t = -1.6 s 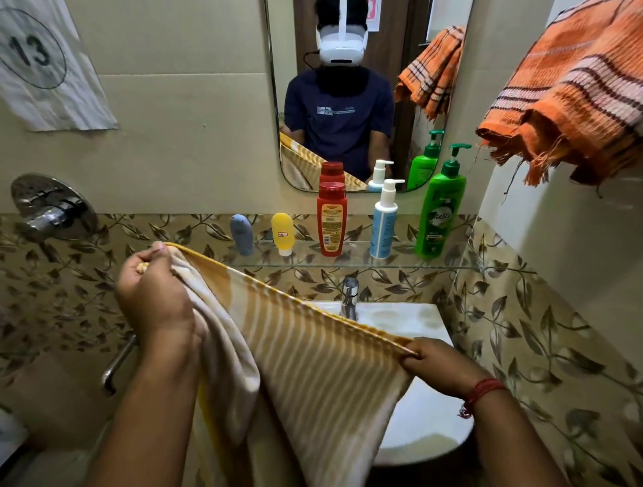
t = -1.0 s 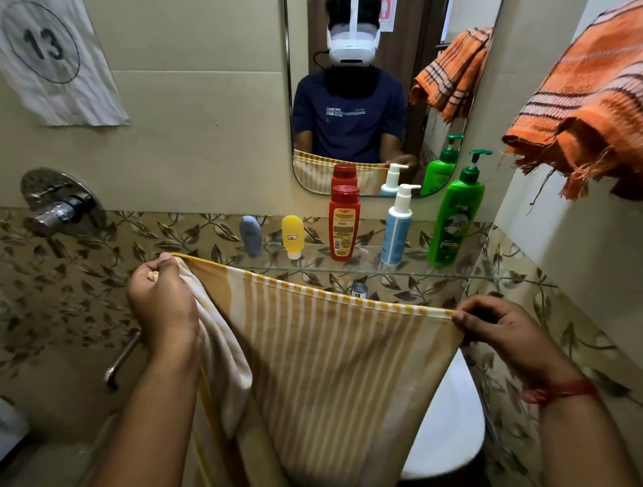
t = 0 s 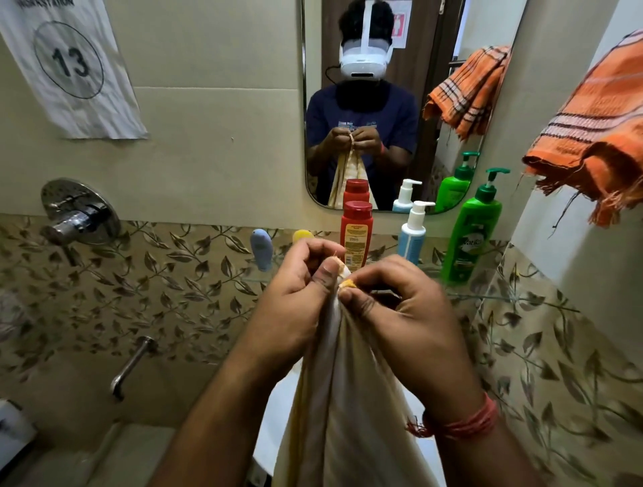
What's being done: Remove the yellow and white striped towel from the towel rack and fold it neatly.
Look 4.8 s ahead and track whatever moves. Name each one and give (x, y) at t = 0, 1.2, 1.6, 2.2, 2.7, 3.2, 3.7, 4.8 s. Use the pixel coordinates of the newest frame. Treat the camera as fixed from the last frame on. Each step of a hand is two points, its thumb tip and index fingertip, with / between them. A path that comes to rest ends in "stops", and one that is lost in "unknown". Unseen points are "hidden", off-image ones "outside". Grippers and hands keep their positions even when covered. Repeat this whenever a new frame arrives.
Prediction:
yellow and white striped towel: (347, 397) (340, 386) (316, 375) (359, 389) (367, 405) (387, 427) (396, 471) (352, 438)
left hand: (336, 258)/(346, 251) (276, 254)/(287, 244) (205, 250)/(204, 237) (213, 262)/(213, 252) (207, 259)/(208, 248) (232, 270)/(238, 269) (308, 296)/(328, 285) (324, 311)/(324, 301)
right hand: (339, 290)/(341, 290) (345, 319)/(346, 332) (397, 375)/(425, 384) (477, 314)/(493, 332) (533, 292)/(527, 301) (579, 319)/(574, 306) (491, 409)/(471, 376) (371, 375)/(385, 374)

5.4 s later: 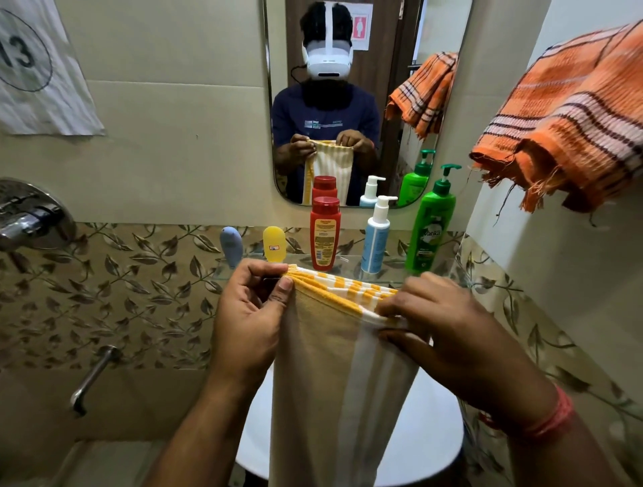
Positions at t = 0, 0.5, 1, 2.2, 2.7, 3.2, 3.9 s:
yellow and white striped towel: (332, 382) (316, 367) (353, 349) (334, 343) (356, 353) (356, 370) (363, 374)
left hand: (289, 280)/(287, 266) (277, 268)/(275, 256) (271, 242)/(266, 233) (324, 224)/(317, 215) (323, 269)/(308, 252) (316, 284)/(301, 252) (324, 279)/(308, 245)
right hand: (381, 332)/(374, 314) (387, 331)/(395, 316) (403, 269)/(409, 241) (383, 280)/(382, 256) (407, 251)/(405, 223) (393, 256)/(384, 239) (398, 276)/(406, 238)

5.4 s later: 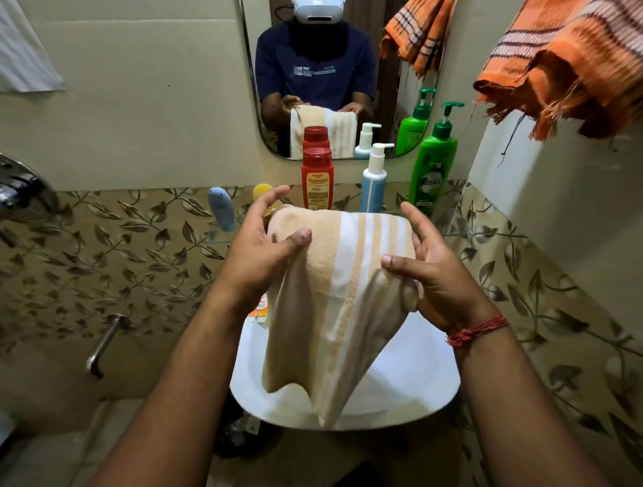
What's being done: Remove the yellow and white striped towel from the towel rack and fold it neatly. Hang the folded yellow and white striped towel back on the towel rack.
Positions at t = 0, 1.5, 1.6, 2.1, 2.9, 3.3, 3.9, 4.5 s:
yellow and white striped towel: (337, 301) (331, 298) (336, 297) (357, 280) (546, 183) outside outside outside
left hand: (309, 233)/(291, 189) (285, 202)/(274, 179) (298, 216)/(285, 178) (310, 188)/(308, 194) outside unknown
right hand: (382, 263)/(398, 207) (383, 236)/(398, 193) (389, 235)/(403, 194) (415, 206)/(415, 209) outside unknown

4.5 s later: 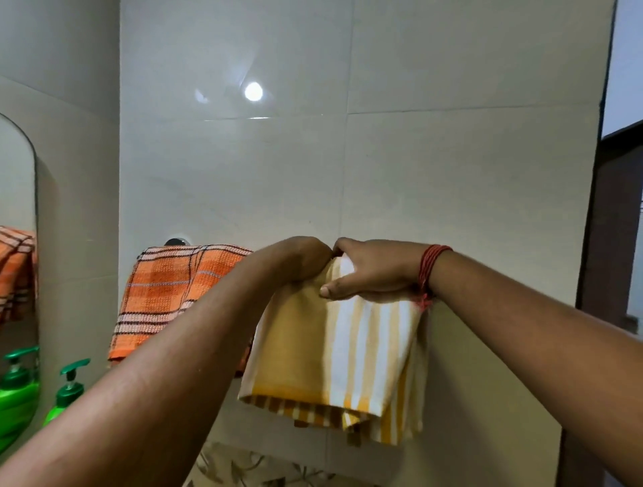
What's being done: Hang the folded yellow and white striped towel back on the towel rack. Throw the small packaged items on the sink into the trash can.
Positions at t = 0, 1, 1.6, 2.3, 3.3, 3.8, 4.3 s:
yellow and white striped towel: (337, 346) (349, 344) (351, 333) (349, 334) hidden hidden hidden
left hand: (324, 262)/(324, 274) (353, 258)/(340, 269) (374, 326)/(338, 252) (344, 428)/(315, 360) outside unknown
right hand: (321, 295)/(332, 269) (350, 305)/(350, 263) (394, 356)/(379, 250) (370, 427)/(414, 361) outside outside outside

